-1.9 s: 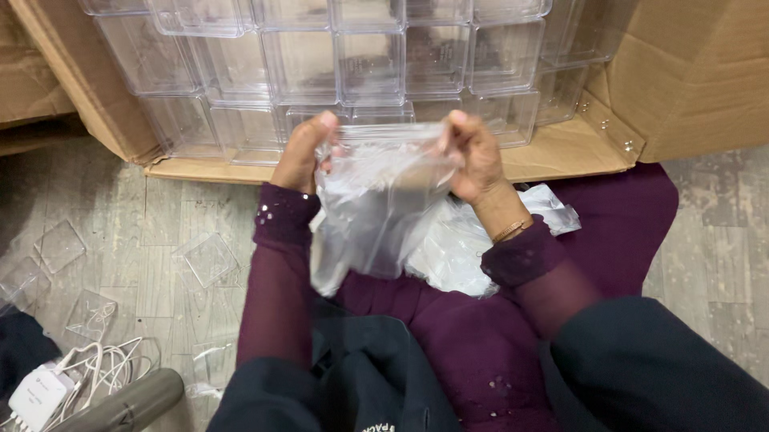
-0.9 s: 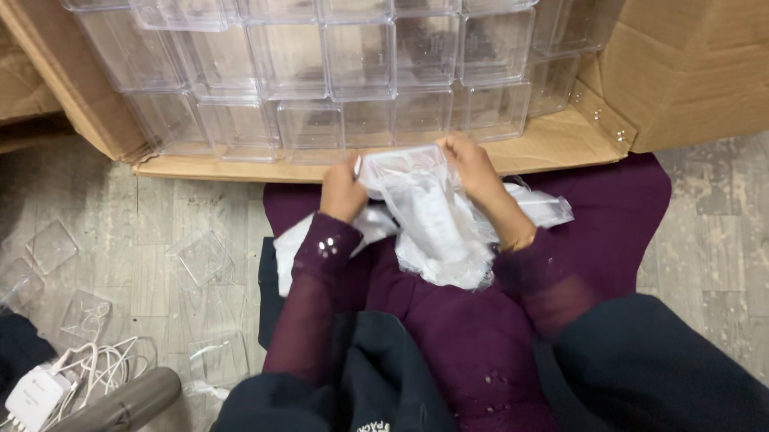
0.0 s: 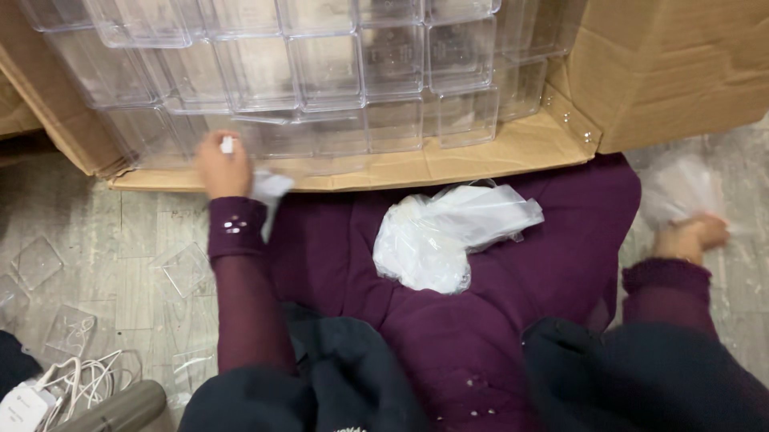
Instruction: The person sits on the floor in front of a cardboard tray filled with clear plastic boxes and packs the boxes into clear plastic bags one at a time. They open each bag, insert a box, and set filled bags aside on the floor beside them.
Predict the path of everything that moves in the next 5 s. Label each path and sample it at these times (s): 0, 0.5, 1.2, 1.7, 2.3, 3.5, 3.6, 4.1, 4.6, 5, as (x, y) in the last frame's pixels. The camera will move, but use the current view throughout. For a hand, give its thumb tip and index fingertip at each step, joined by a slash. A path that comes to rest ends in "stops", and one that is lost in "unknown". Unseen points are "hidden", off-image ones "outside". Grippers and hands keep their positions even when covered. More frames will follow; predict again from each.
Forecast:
bunch of clear plastic bags: (269, 194) (277, 199) (327, 223) (296, 208) (300, 206) (365, 204) (365, 204) (364, 200) (372, 194) (375, 194)
clear plastic box: (274, 138) (280, 137) (288, 146) (277, 126) (243, 134) (383, 127) (385, 127) (436, 130) stops
left hand: (232, 139)/(223, 130) (259, 146)/(246, 137) (312, 163)/(295, 137) (250, 136)/(265, 110) (201, 144)/(271, 102) (360, 115)/(392, 93) (364, 116)/(393, 95) (368, 142)/(361, 111) (369, 123)/(386, 121) (381, 130)/(389, 128)

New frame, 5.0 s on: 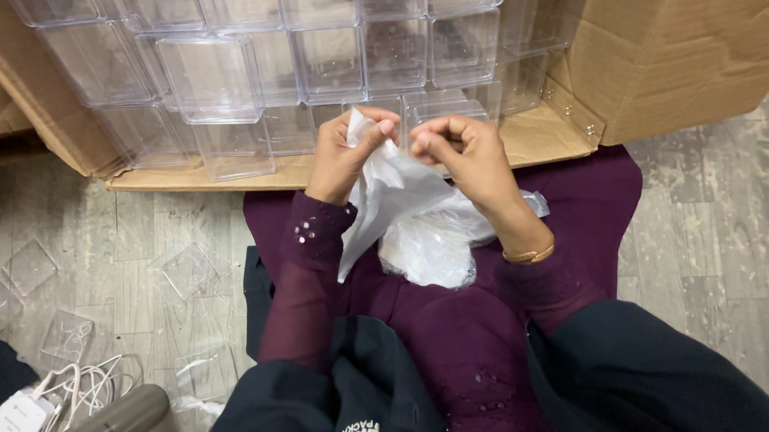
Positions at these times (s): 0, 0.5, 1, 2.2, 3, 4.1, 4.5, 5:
bunch of clear plastic bags: (382, 190) (392, 181) (375, 219) (367, 202) (391, 184) (389, 205) (403, 231) (408, 221)
clear plastic bag: hidden hidden hidden hidden hidden (442, 183) (460, 210) (470, 209)
left hand: (388, 124)/(395, 123) (402, 128)/(395, 129) (396, 153)/(389, 162) (395, 99)/(386, 98) (398, 122)/(407, 110) (404, 112)/(390, 109) (410, 132)/(413, 138) (446, 94)/(438, 89)
right hand: (415, 147)/(413, 137) (431, 137)/(426, 130) (520, 145)/(510, 159) (481, 153)/(468, 137) (710, 116)/(724, 104) (478, 102)/(470, 96) (494, 128)/(487, 125) (485, 163)/(454, 158)

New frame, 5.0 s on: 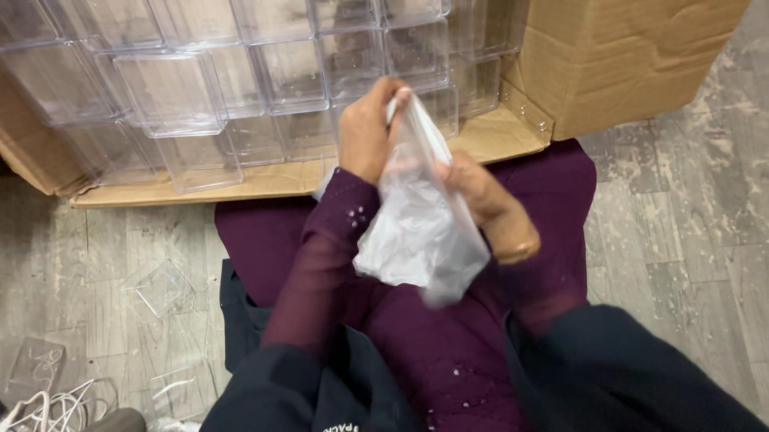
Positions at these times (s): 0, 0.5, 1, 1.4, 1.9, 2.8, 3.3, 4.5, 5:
bunch of clear plastic bags: (379, 222) (334, 214) (294, 204) (278, 202) (287, 202) (337, 204) (391, 152) (379, 195) (346, 212)
clear plastic bag: (433, 204) (631, 196) (638, 131) stops
clear plastic box: (172, 94) (172, 94) (172, 94) (172, 94) (212, 88) (332, 82) (356, 71) (350, 76) (350, 76)
left hand: (405, 97)/(398, 93) (309, 124)/(296, 112) (225, 136)/(206, 130) (213, 134)/(130, 131) (210, 125)/(185, 116) (300, 107)/(296, 105) (404, 30)/(388, 14) (378, 126)/(381, 117) (402, 121)/(395, 112)
right hand: (448, 160)/(419, 158) (695, 190)/(683, 189) (642, 141)/(661, 127) (393, 155)/(397, 114) (462, 134)/(459, 105) (448, 126)/(490, 72) (438, 64)/(474, 20) (444, 125)/(464, 81) (454, 117)/(461, 96)

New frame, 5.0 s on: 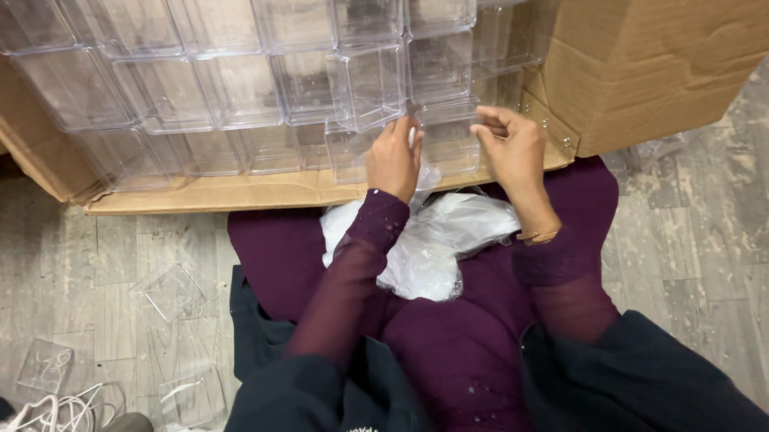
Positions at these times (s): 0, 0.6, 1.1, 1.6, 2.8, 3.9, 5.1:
bunch of clear plastic bags: (361, 222) (401, 220) (398, 219) (403, 228) (395, 210) (404, 232) (413, 249)
clear plastic bag: hidden hidden hidden hidden hidden (456, 185) (463, 238)
clear plastic box: (447, 142) (445, 138) (443, 145) (442, 147) (458, 134) (458, 127) (458, 127)
left hand: (420, 132)/(413, 121) (421, 133)/(412, 106) (392, 117)/(426, 129) (412, 121)/(438, 129) (403, 145)/(409, 133) (429, 133)/(420, 142) (460, 139)/(455, 133)
right hand: (473, 128)/(480, 107) (435, 147)/(481, 90) (448, 191)/(496, 82) (442, 208)/(464, 93) (439, 154)/(494, 93) (538, 129)/(532, 143) (505, 185)/(481, 185)

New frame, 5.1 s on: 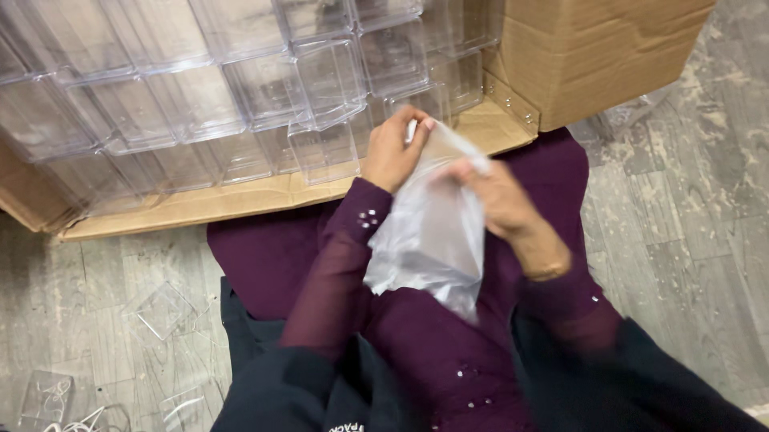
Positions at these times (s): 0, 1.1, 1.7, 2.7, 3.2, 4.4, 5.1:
bunch of clear plastic bags: (394, 240) (409, 216) (334, 190) (326, 201) (344, 231) (384, 210) (389, 218)
clear plastic bag: (439, 222) (596, 131) (596, 131) (596, 131) (596, 131) hidden hidden
clear plastic bag: hidden hidden hidden (356, 165) (369, 215) (596, 132) (596, 132)
left hand: (427, 126)/(422, 121) (418, 143)/(424, 139) (296, 111)/(293, 134) (290, 100)/(298, 96) (332, 99)/(333, 101) (362, 133)/(381, 125) (371, 142)/(376, 146)
right hand: (474, 166)/(452, 168) (439, 158)/(440, 153) (407, 92)/(386, 96) (382, 81)/(375, 74) (373, 173)/(361, 183) (398, 166)/(400, 136) (404, 140)/(399, 138)

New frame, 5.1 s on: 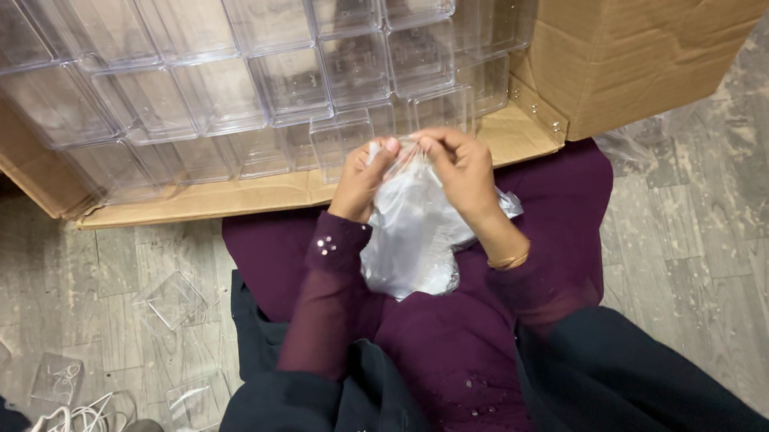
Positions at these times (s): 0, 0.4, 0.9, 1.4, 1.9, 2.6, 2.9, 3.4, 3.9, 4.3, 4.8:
bunch of clear plastic bags: (406, 222) (373, 235) (375, 237) (374, 248) (378, 227) (345, 241) (361, 249) (360, 252) (365, 252) (372, 250) (372, 249)
clear plastic bag: hidden (384, 180) (386, 197) (401, 218) (577, 164) (612, 147) (628, 139) stops
clear plastic box: (341, 142) (341, 142) (341, 142) (341, 142) (341, 142) (361, 123) (387, 152) (366, 167) (387, 168) stops
left hand: (392, 143)/(397, 148) (338, 143)/(328, 153) (334, 152)/(335, 142) (356, 162)/(353, 165) (360, 129)/(345, 117) (335, 173)/(310, 162) (362, 184)/(335, 142) (377, 208)/(360, 135) (395, 215)/(378, 128) (399, 215)/(383, 126) (403, 215)/(388, 123)
right hand: (427, 144)/(421, 141) (426, 126)/(421, 127) (416, 135)/(403, 121) (425, 156)/(414, 162) (636, 142)/(606, 129) (695, 78)/(682, 62) (546, 115)/(577, 91) (420, 159)/(450, 76) (419, 205)/(417, 124) (418, 212)/(415, 117) (420, 212)/(413, 118)

